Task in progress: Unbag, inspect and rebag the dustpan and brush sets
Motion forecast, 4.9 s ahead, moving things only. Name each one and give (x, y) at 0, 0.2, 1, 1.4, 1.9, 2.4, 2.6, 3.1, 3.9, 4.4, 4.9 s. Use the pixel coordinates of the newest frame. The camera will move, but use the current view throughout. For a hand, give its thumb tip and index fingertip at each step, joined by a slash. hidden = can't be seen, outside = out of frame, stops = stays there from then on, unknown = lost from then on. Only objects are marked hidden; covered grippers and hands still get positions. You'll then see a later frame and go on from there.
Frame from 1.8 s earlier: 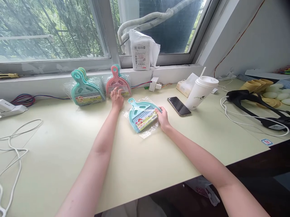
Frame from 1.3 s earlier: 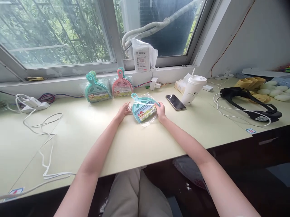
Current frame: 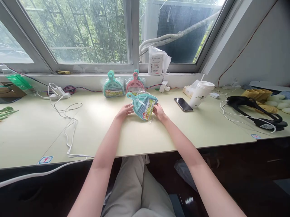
teal dustpan: (143, 104) (142, 104) (148, 103) (145, 103) (133, 104) (145, 110) (146, 114) (137, 113) (141, 115) (154, 118) (152, 118)
teal hand brush: (142, 104) (141, 104) (147, 102) (144, 102) (131, 103) (144, 110) (144, 112) (158, 108) (156, 112) (152, 118) (151, 118)
clear plastic bag: (143, 106) (142, 106) (109, 99) (103, 107) stops
colorful paper label: (149, 110) (147, 109) (154, 106) (151, 106) (164, 103) (171, 104) stops
left hand: (134, 105)/(135, 104) (133, 105)/(134, 105) (99, 108)/(100, 104) (129, 100)/(130, 99) (124, 102)/(127, 103) (142, 105)/(143, 104) (143, 106)/(145, 107) (129, 106)/(131, 110) (132, 108)/(132, 112) (140, 113)/(143, 111) (139, 113)/(142, 116)
right hand: (152, 104)/(153, 103) (153, 103)/(151, 102) (155, 105)/(158, 101) (152, 106)/(154, 103) (167, 101)/(156, 105) (149, 106)/(149, 106) (147, 107)/(147, 109) (160, 102)/(158, 105) (155, 107)/(156, 107) (147, 114)/(149, 113) (146, 114)/(147, 114)

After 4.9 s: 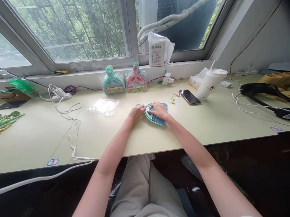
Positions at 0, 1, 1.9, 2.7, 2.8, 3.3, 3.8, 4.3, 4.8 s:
teal dustpan: (156, 114) (132, 97) (133, 99) (146, 105) (146, 105) (143, 100) (145, 101) (147, 100) (147, 104)
teal hand brush: (155, 115) (131, 97) (132, 99) (144, 104) (144, 104) (141, 99) (143, 100) (146, 100) (146, 104)
clear plastic bag: (105, 106) (105, 106) (105, 106) (105, 106) (105, 106) (105, 106) (105, 106) (119, 98) (122, 102)
colorful paper label: (174, 98) (150, 104) (157, 114) (150, 109) (150, 109) (148, 105) (150, 103) stops
left hand: (141, 110)/(144, 112) (127, 100)/(128, 99) (128, 100)/(128, 100) (145, 108)/(145, 103) (146, 109)/(145, 103) (143, 106)/(140, 99) (133, 97)/(134, 97) (126, 108)/(131, 109) (128, 107)/(129, 106)
right hand: (149, 111)/(150, 111) (162, 108)/(154, 108) (155, 109)/(155, 106) (152, 102)/(155, 103) (153, 102)/(155, 103) (151, 101)/(152, 99) (150, 103)/(152, 101) (152, 102)/(154, 100) (153, 105)/(154, 103)

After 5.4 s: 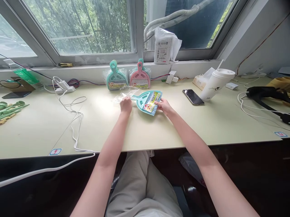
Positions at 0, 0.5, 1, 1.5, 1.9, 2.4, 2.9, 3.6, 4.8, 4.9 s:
teal dustpan: (148, 101) (151, 97) (150, 95) (152, 91) (154, 88) (155, 88) (152, 89) (155, 89) (147, 93) (142, 92)
teal hand brush: (147, 101) (149, 96) (148, 94) (151, 90) (153, 87) (153, 86) (150, 87) (153, 88) (146, 91) (141, 90)
clear plastic bag: (126, 96) (134, 88) (135, 85) (145, 85) (148, 86) (153, 87) (152, 89) (155, 90) (147, 94) (142, 93)
colorful paper label: (152, 102) (154, 99) (153, 98) (155, 96) (158, 94) (159, 93) (156, 94) (158, 95) (149, 98) (145, 96)
left hand: (129, 100)/(131, 101) (139, 96)/(133, 89) (135, 92)/(136, 90) (145, 94)/(148, 93) (148, 94)/(151, 93) (152, 97)/(154, 93) (150, 97)/(152, 94) (154, 100)/(153, 96) (142, 100)/(143, 97) (138, 99)/(139, 97)
right hand: (154, 102)/(154, 100) (155, 100)/(157, 98) (154, 98)/(156, 97) (156, 96)/(158, 95) (158, 94)/(160, 93) (159, 93)/(161, 92) (157, 95)/(160, 92) (159, 95)/(161, 93) (163, 96)/(159, 97) (163, 97)/(162, 91)

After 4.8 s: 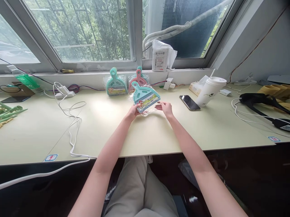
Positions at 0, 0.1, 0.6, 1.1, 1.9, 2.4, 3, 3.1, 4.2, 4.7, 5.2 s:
teal dustpan: (145, 98) (141, 97) (143, 104) (146, 103) (122, 94) (115, 88) stops
teal hand brush: (145, 97) (139, 96) (142, 103) (146, 102) (121, 94) (115, 87) stops
clear plastic bag: (145, 100) (141, 99) (143, 105) (146, 104) (122, 95) (115, 88) stops
colorful paper label: (148, 103) (143, 101) (144, 108) (146, 108) (121, 99) (115, 94) stops
pink dustpan: (138, 81) (138, 81) (138, 81) (138, 81) (138, 81) (138, 81) (138, 81) (118, 76) (140, 106) (131, 93) (138, 94)
pink hand brush: (138, 80) (138, 80) (138, 80) (138, 80) (138, 80) (138, 80) (138, 80) (136, 84) (139, 105) (131, 98) (133, 98)
clear plastic bag: (138, 82) (138, 82) (138, 82) (138, 82) (138, 82) (138, 82) (138, 82) (117, 76) (141, 107) (131, 96) (135, 98)
colorful paper label: (135, 92) (135, 92) (135, 92) (135, 92) (135, 92) (135, 92) (135, 92) (134, 91) (146, 114) (146, 112) (166, 106)
left hand: (141, 105)/(141, 103) (136, 105)/(138, 103) (138, 109)/(140, 107) (139, 106)/(141, 104) (114, 102)/(115, 102) (109, 95)/(105, 93) (110, 96)/(101, 90) (111, 96)/(100, 87) (135, 106)/(136, 103) (128, 102)/(127, 100) (129, 102)/(129, 100)
right hand: (161, 102)/(157, 102) (161, 103)/(159, 97) (154, 105)/(153, 106) (154, 109)/(155, 104) (133, 100)/(131, 97) (125, 93)/(126, 88) (141, 87)/(142, 86) (145, 89)/(146, 88) (156, 100)/(157, 101) (144, 108)/(149, 103) (170, 97)/(173, 93)

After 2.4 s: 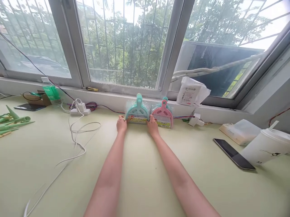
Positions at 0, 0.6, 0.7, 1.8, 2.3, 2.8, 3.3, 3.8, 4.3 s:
pink dustpan: (162, 116) (162, 116) (162, 115) (176, 150) (167, 134) (170, 136) (181, 140) (177, 145) (179, 160)
pink hand brush: (162, 115) (162, 115) (162, 113) (173, 146) (164, 134) (167, 136) (177, 139) (174, 145) (176, 159)
clear plastic bag: (162, 117) (162, 117) (162, 115) (182, 155) (172, 139) (176, 142) (191, 147) (177, 140) (176, 141)
colorful paper label: (164, 124) (164, 124) (161, 123) (211, 186) (222, 190) hidden hidden hidden hidden
left hand: (128, 119)/(124, 116) (130, 120)/(122, 113) (131, 121)/(123, 110) (167, 146)/(165, 141) (157, 139)/(156, 135) (159, 139)/(158, 136) (172, 147)/(164, 132) (152, 135)/(153, 135) (156, 133)/(151, 130)
right hand: (147, 121)/(149, 115) (168, 118)/(168, 116) (171, 120)/(171, 119) (199, 146)/(196, 145) (176, 150)/(180, 141) (217, 144)/(219, 137) (189, 143)/(187, 143) (187, 145)/(187, 144) (186, 152)/(183, 147)

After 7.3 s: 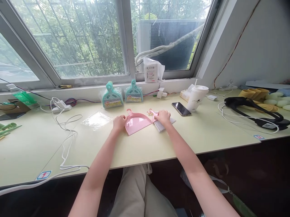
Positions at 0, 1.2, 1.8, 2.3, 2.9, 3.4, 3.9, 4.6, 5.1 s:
pink dustpan: (136, 123) (150, 123) (149, 122) (150, 122) (149, 123) (148, 120) (129, 112) (140, 115) (139, 113)
pink hand brush: (158, 121) (149, 122) (147, 122) (148, 122) (147, 121) (146, 119) (127, 112) (138, 115) (138, 113)
colorful paper label: (152, 113) (152, 113) (152, 113) (152, 113) (152, 113) (152, 113) (147, 119) (157, 106) (139, 118)
left hand: (128, 116)/(126, 121) (138, 122)/(138, 116) (136, 122)/(138, 123) (135, 122)/(138, 123) (135, 120)/(140, 120) (146, 123)/(146, 113) (127, 114)/(125, 110) (137, 116)/(136, 112) (137, 118)/(135, 112)
right hand: (156, 116)/(158, 116) (144, 120)/(145, 120) (144, 121)/(143, 121) (144, 121)/(144, 122) (143, 120)/(142, 119) (145, 112)/(145, 112) (149, 116)/(149, 116) (161, 102)/(160, 101) (137, 119)/(138, 111)

